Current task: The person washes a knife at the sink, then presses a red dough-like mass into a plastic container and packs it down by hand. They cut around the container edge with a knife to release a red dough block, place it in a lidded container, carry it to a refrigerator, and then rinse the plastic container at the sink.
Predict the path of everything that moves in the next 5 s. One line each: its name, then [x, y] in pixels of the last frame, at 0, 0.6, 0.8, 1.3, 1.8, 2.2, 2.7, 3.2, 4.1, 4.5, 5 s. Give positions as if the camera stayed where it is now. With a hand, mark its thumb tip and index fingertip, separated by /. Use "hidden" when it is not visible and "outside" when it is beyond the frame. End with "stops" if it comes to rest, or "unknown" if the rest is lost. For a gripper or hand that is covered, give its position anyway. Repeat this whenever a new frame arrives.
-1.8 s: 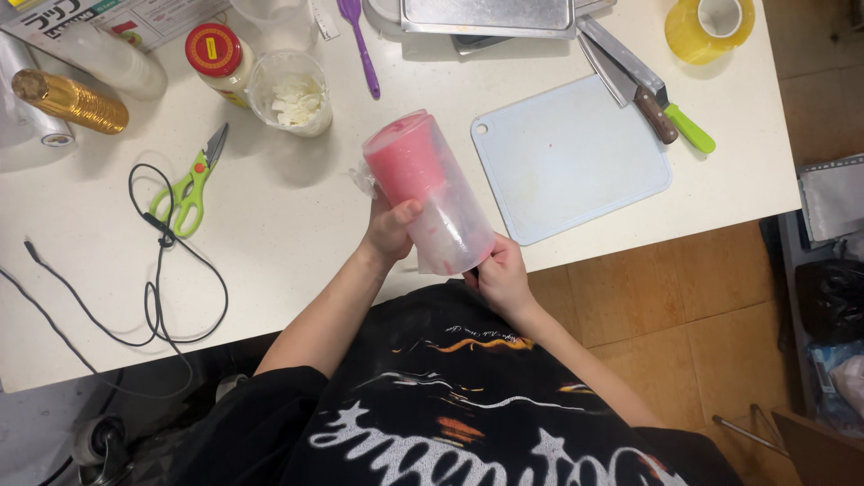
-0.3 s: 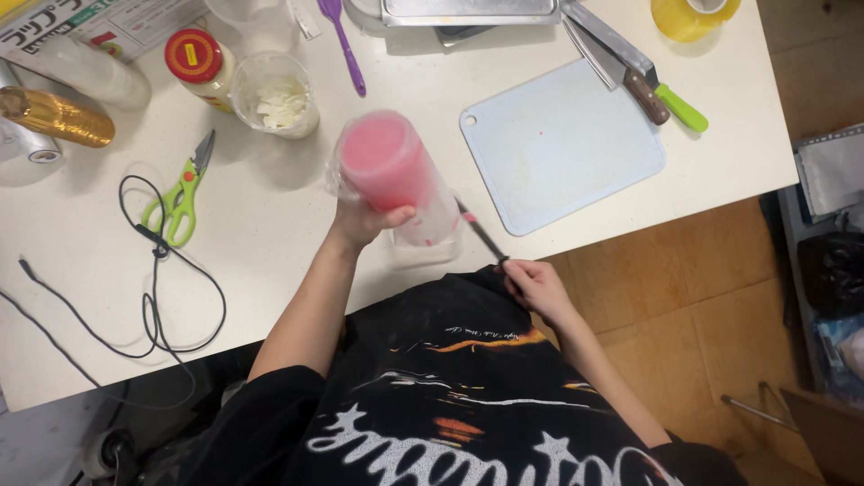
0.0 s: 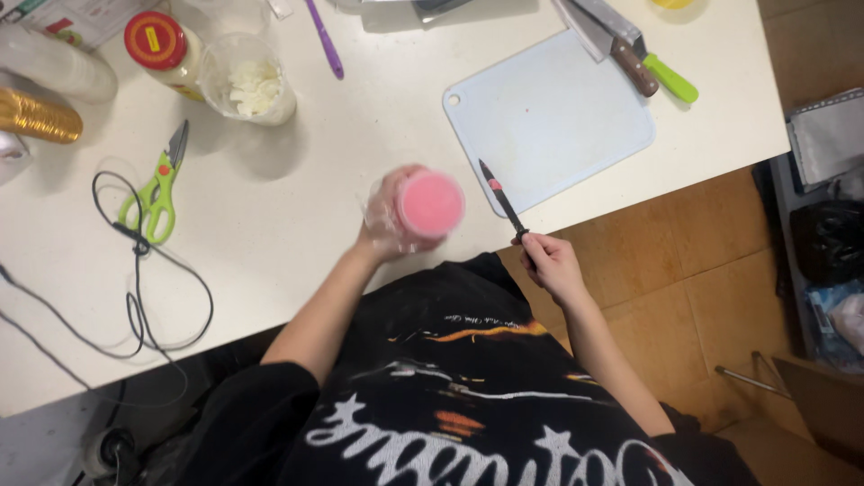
translucent plastic measuring cup: [427, 208] [382, 173] [368, 166] [373, 165] [379, 161] [398, 159] [405, 151] [398, 155] [418, 158] [409, 162] [439, 176]
black-handled knife: [514, 220] [502, 228] [495, 233] [478, 228] [472, 211] [452, 218] [457, 207] [455, 210] [459, 212] [466, 223] [476, 219]
red dough block: [431, 205] [352, 144] [335, 137] [362, 157] [339, 134] [360, 124] [380, 113] [376, 122] [397, 123] [384, 127] [415, 139]
left hand: [443, 235]/[417, 166] [351, 162]/[377, 142] [317, 160]/[364, 130] [312, 148]/[364, 125] [329, 146]/[371, 129] [370, 150]/[377, 120] [415, 157]/[396, 105] [415, 163]/[377, 102] [365, 142]/[404, 123] [355, 151]/[414, 114] [421, 169]/[431, 149]
right hand: [527, 238]/[514, 247] [515, 245]/[502, 255] [509, 253]/[497, 258] [489, 259]/[479, 233] [495, 241]/[493, 221] [469, 236]/[463, 240] [470, 215]/[465, 238] [464, 225]/[458, 241] [476, 233]/[464, 242] [478, 234]/[476, 266] [488, 233]/[475, 245]

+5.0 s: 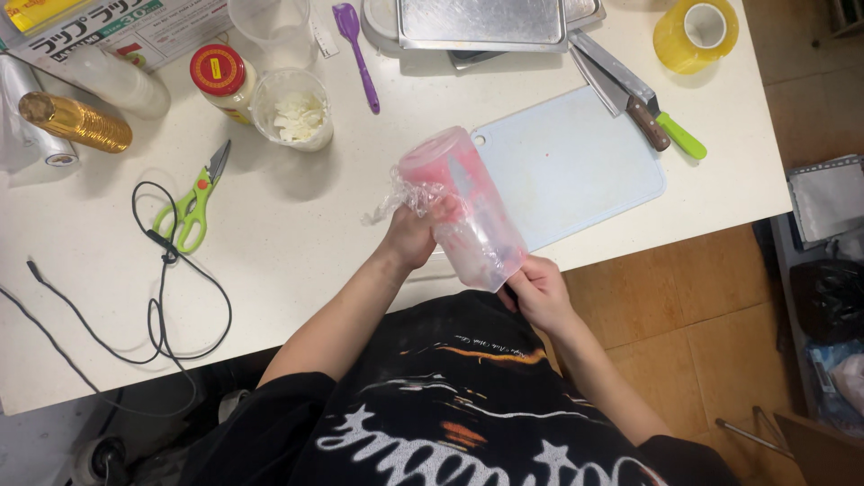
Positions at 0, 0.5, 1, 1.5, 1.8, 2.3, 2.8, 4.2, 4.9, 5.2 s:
translucent plastic measuring cup: [463, 209] [447, 197] [433, 189] [424, 189] [430, 191] [457, 187] [475, 196] [425, 167] [455, 199] [461, 194]
black-handled knife: [495, 252] [485, 256] [481, 244] [476, 245] [477, 252] [504, 252] [508, 254] [492, 259] [486, 253] [498, 249]
red dough block: [443, 174] [430, 165] [418, 157] [406, 160] [419, 170] [444, 170] [464, 170] [423, 166] [449, 183] [451, 181]
left hand: [447, 202]/[456, 184] [449, 193]/[447, 182] [438, 189]/[433, 174] [414, 179]/[410, 159] [406, 170]/[418, 158] [414, 176]/[449, 138] [450, 170]/[465, 143] [411, 159]/[406, 115] [444, 173]/[442, 146] [439, 161]/[436, 143]
right hand: [506, 267]/[493, 278] [490, 261]/[481, 272] [489, 259]/[485, 273] [487, 262]/[482, 277] [490, 272]/[488, 291] [516, 252]/[515, 285] [512, 245]/[508, 273] [505, 274]/[502, 297] [494, 264]/[482, 272] [498, 263]/[485, 260]

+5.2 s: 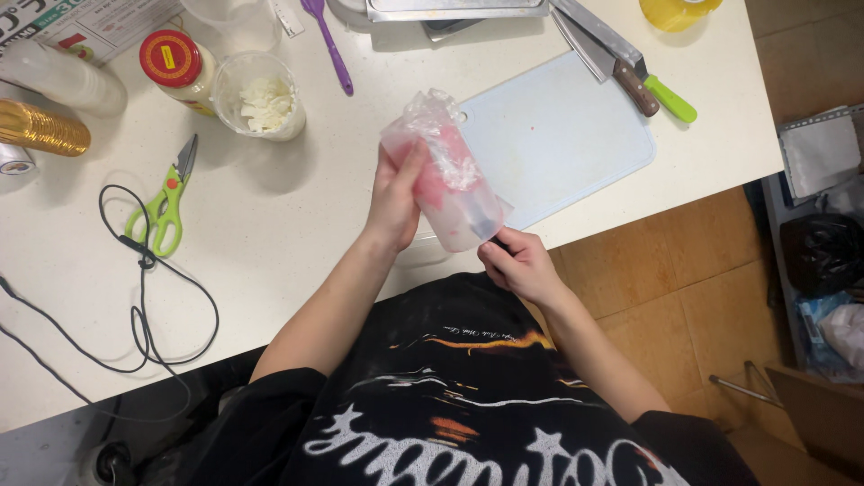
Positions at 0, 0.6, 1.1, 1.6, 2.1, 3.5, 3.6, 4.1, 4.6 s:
translucent plastic measuring cup: [444, 177] [444, 178] [418, 165] [404, 153] [412, 196] [313, 209] [320, 213] [319, 178] [316, 167]
black-handled knife: [486, 231] [484, 232] [468, 219] [466, 240] [515, 236] [512, 218] [508, 215] [493, 207] [467, 197]
red dough block: [435, 162] [435, 159] [411, 158] [393, 150] [406, 195] [417, 216] stops
left hand: [418, 144]/[415, 123] [427, 155]/[440, 125] [415, 152]/[404, 108] [400, 151]/[380, 103] [437, 217]/[389, 159] [269, 189]/[288, 177] [269, 193]/[308, 178] [316, 187]/[345, 179] [295, 215]/[294, 206]
right hand: [487, 246]/[473, 242] [481, 248]/[475, 254] [478, 239]/[472, 251] [481, 259]/[465, 261] [524, 256]/[512, 258] [518, 238]/[505, 239] [514, 235]/[501, 235] [500, 226]/[487, 225] [475, 216]/[463, 213]

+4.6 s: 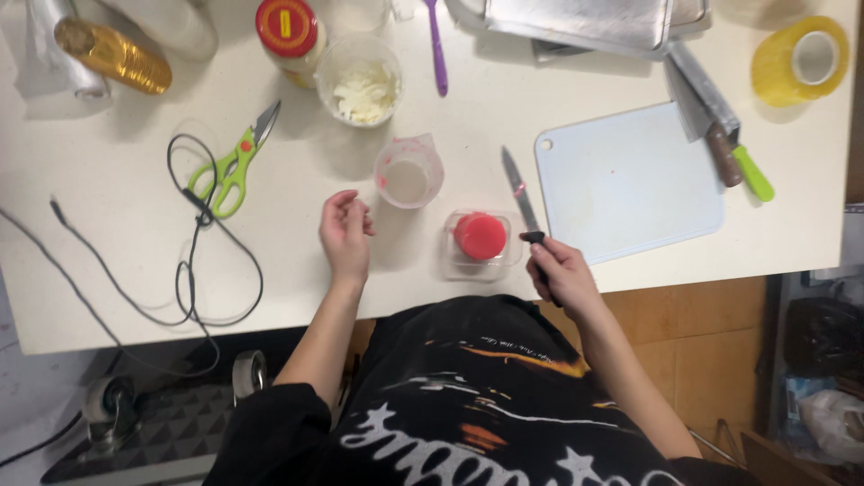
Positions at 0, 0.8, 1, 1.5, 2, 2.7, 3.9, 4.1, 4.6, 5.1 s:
black-handled knife: [531, 224] [531, 273] [523, 289] [527, 288] [552, 278] [558, 281] [569, 260] [566, 252] [563, 197] [503, 188]
left hand: [358, 203]/[357, 193] [517, 261]/[502, 222] [498, 284]/[484, 252] [482, 248]/[477, 246] [458, 234]/[459, 211] [450, 228]/[446, 196] [465, 232]/[451, 197] [458, 222]/[442, 193] [427, 237]/[412, 226] [455, 248]/[421, 233]
right hand: [535, 246]/[521, 238] [534, 301]/[527, 293] [535, 315]/[528, 303] [540, 313]/[533, 298] [555, 306]/[554, 307] [556, 304]/[555, 303] [566, 284]/[563, 283] [566, 277]/[561, 271] [569, 223]/[564, 211] [536, 222]/[518, 197]

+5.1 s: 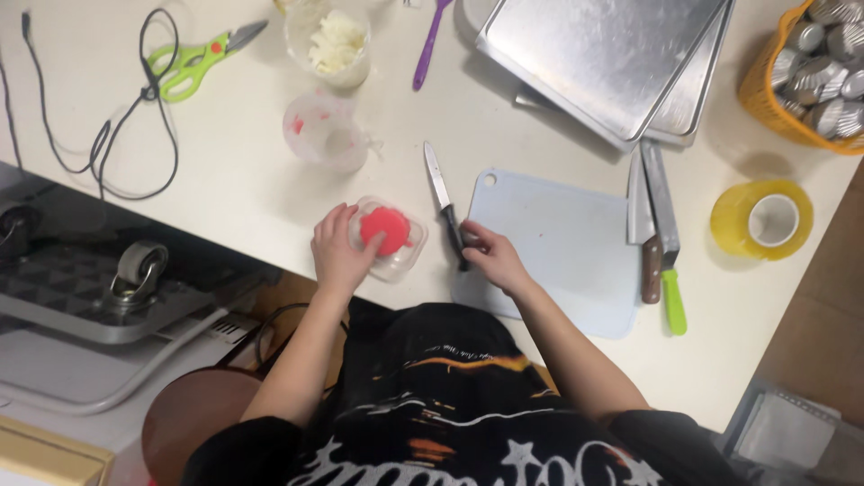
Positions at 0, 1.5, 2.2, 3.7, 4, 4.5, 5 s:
left hand: [377, 238]/[352, 208] [432, 263]/[402, 210] [418, 246]/[397, 200] [375, 237]/[339, 202] [381, 242]/[352, 203] [363, 236]/[332, 205] [360, 234]/[341, 207]
right hand: [467, 253]/[464, 224] [518, 248]/[514, 227] [522, 258]/[519, 237] [510, 268]/[507, 247] [505, 266]/[502, 245] [505, 267]/[502, 246] [535, 196]/[534, 176]

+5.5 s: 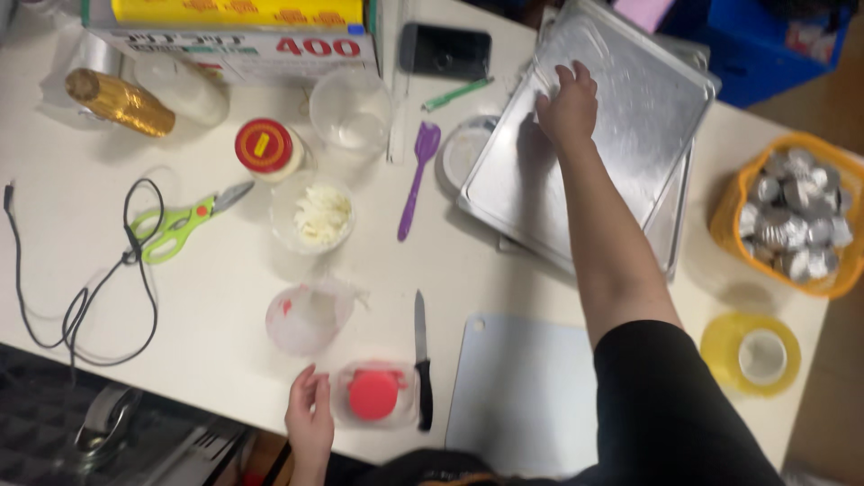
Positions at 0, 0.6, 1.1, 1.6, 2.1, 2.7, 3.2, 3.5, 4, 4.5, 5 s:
red dough block: [373, 394] [373, 394] [373, 394] [378, 388] [374, 387] [378, 385] [378, 385] [378, 385] [378, 385] [378, 385] [381, 360]
clear rectangular plastic container: [374, 397] [374, 397] [374, 397] [376, 398] [365, 406] [358, 416] [358, 416] [358, 416] [358, 416] [358, 416] [368, 393]
clear plastic lid: [583, 68] [596, 184] [401, 358] [404, 366] [393, 373] [388, 381] [388, 380] [385, 380] [386, 390] [383, 382] [390, 356]
left hand: [324, 383]/[313, 367] [314, 346]/[308, 332] [357, 349]/[359, 332] [368, 362]/[371, 338] [362, 358]/[368, 337] [355, 357]/[364, 340] [355, 355]/[365, 341] [354, 358]/[361, 334] [394, 385]/[399, 342] [395, 383]/[397, 337] [369, 357]/[360, 318]
right hand: [540, 92]/[557, 58] [621, 199]/[621, 191] [438, 359]/[440, 352] [437, 370]/[444, 362] [420, 390]/[435, 373] [426, 393]/[427, 388] [425, 391]/[425, 391] [423, 392]/[434, 382] [368, 423]/[406, 353] [371, 411]/[402, 346] [403, 382]/[432, 355]

